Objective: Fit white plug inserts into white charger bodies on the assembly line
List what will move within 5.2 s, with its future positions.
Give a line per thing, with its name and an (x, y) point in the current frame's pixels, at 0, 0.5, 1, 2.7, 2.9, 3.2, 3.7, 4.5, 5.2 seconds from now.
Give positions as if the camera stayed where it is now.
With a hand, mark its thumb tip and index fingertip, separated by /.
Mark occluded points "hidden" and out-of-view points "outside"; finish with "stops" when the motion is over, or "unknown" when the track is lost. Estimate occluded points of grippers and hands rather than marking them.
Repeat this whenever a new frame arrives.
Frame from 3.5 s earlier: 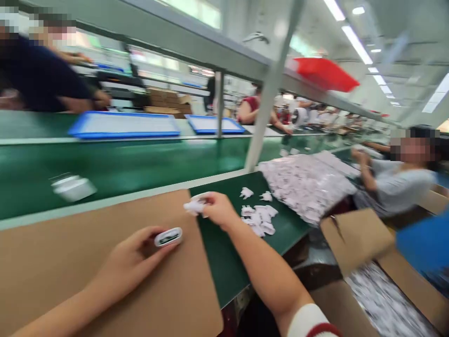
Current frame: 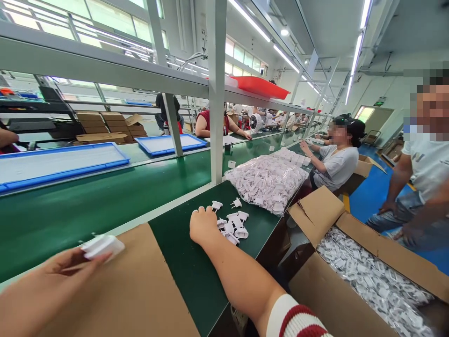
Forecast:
white charger body: hidden hidden hidden (166, 191) (166, 191) (166, 191) (147, 197) (122, 296) (101, 310)
white plug insert: hidden hidden (176, 230) hidden (148, 258) (139, 272) (120, 253) outside outside
right hand: (194, 232)/(195, 216) (200, 228)/(200, 214) (177, 238)/(171, 227) unknown

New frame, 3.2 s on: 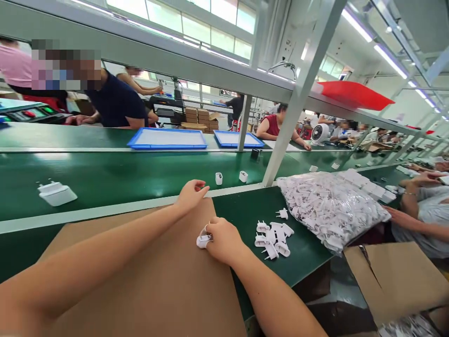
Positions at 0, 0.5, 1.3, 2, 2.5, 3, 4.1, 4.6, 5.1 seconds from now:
white charger body: (219, 178) (211, 178) (181, 248) (172, 252) (171, 252) (149, 184) (23, 208) stops
white plug insert: (203, 241) (200, 219) (98, 271) (114, 275) (141, 260) (146, 178) (15, 199) stops
white charger body: (243, 176) (243, 176) (243, 176) (243, 176) (243, 176) (243, 176) (151, 259) (144, 262) (113, 273)
white plug insert: hidden hidden hidden hidden hidden hidden (194, 229) (194, 243) (153, 257)
left hand: (209, 185)/(205, 184) (211, 183)/(210, 181) (192, 254)/(189, 250) (192, 255)/(189, 253) (191, 248)/(191, 242) (157, 186)/(150, 182) (191, 261)/(180, 249) (183, 262)/(183, 251) (180, 261)/(180, 259)
right hand: (210, 242)/(204, 240) (208, 215)/(210, 216) (200, 248)/(191, 251) (200, 249)/(194, 249) (201, 238)/(197, 228) (269, 233)/(274, 221) (194, 231)/(206, 218) (215, 237)/(206, 239) (186, 249)/(174, 254)

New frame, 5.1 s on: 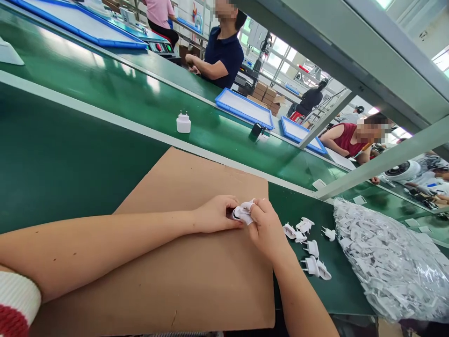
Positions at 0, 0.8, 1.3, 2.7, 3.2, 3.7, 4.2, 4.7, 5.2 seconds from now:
white charger body: (234, 213) (230, 212) (235, 213) hidden hidden (186, 132) stops
white plug insert: (243, 213) (245, 215) (244, 211) hidden hidden (191, 133) stops
white charger body: hidden hidden hidden hidden hidden (224, 203) (241, 214) (236, 213) (240, 171)
white plug insert: hidden hidden hidden (234, 196) (237, 196) (249, 193) (254, 211) (247, 214) (244, 169)
right hand: (252, 218)/(243, 217) (256, 221)/(246, 215) (254, 220)/(249, 218) (252, 222)/(258, 214) (261, 215)/(261, 204) (269, 204)/(270, 198) (259, 213)/(260, 205) (260, 225)/(254, 222) (276, 212)/(277, 200)

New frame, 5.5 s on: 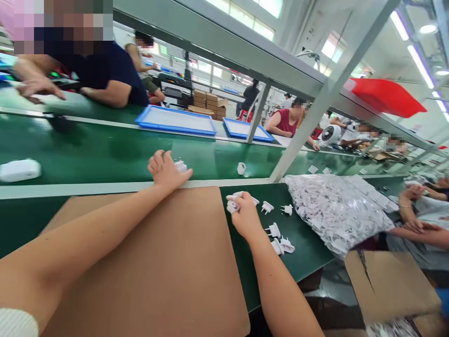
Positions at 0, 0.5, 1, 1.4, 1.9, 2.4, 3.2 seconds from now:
white charger body: (180, 168) (144, 170) stops
white plug insert: (180, 163) (141, 162) stops
white charger body: (241, 168) (235, 166) (215, 198) (189, 237) (172, 241) (173, 240) (178, 243)
white plug insert: (232, 205) (212, 222) (208, 229) (213, 218) (197, 229) stops
left hand: (190, 170)/(172, 154) (238, 170)/(229, 168) (205, 200)/(205, 196) (201, 243)/(198, 230) (198, 241)/(196, 237) (198, 241)/(196, 236) (198, 241)/(198, 232)
right hand: (232, 210)/(224, 201) (207, 230)/(205, 221) (212, 235)/(208, 228) (204, 220)/(205, 217) (206, 234)/(197, 238) (204, 233)/(192, 234) (201, 234)/(192, 228)

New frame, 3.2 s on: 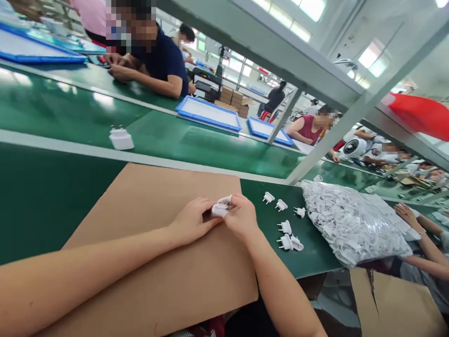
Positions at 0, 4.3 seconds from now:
white charger body: (213, 212) (30, 103)
white plug insert: (220, 210) (19, 90)
white plug insert: (268, 198) (245, 193)
left hand: (224, 216)/(222, 210) (173, 235)/(179, 209)
right hand: (225, 212)/(218, 205) (246, 194)/(246, 184)

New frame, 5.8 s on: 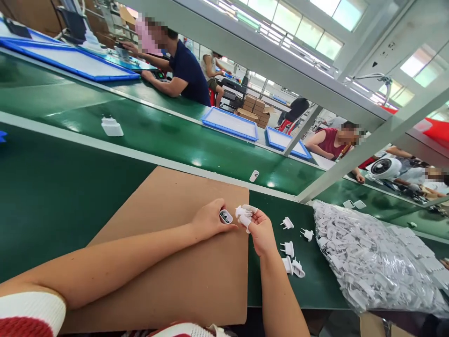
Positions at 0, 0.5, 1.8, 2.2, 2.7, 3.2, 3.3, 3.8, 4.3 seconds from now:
white charger body: (226, 216) (204, 218) (236, 172) (228, 169) stops
white plug insert: (243, 216) (190, 209) (239, 169) (230, 164) stops
white charger body: (254, 175) (254, 175) (254, 175) (215, 162) (233, 222) stops
white plug insert: (287, 223) (287, 223) (277, 220) (273, 212) (258, 214) (234, 223) stops
left hand: (238, 228)/(224, 213) (224, 228)/(223, 224) (241, 177)/(241, 174) (220, 165)/(215, 155) (234, 225)/(239, 214) (234, 231)/(232, 227) stops
right hand: (240, 215)/(243, 207) (234, 216)/(233, 211) (273, 219)/(272, 215) (274, 206)/(273, 206) (254, 211)/(254, 208) (237, 223)/(231, 218) (239, 225)/(231, 220) (236, 218)/(234, 214) (237, 225)/(232, 223)

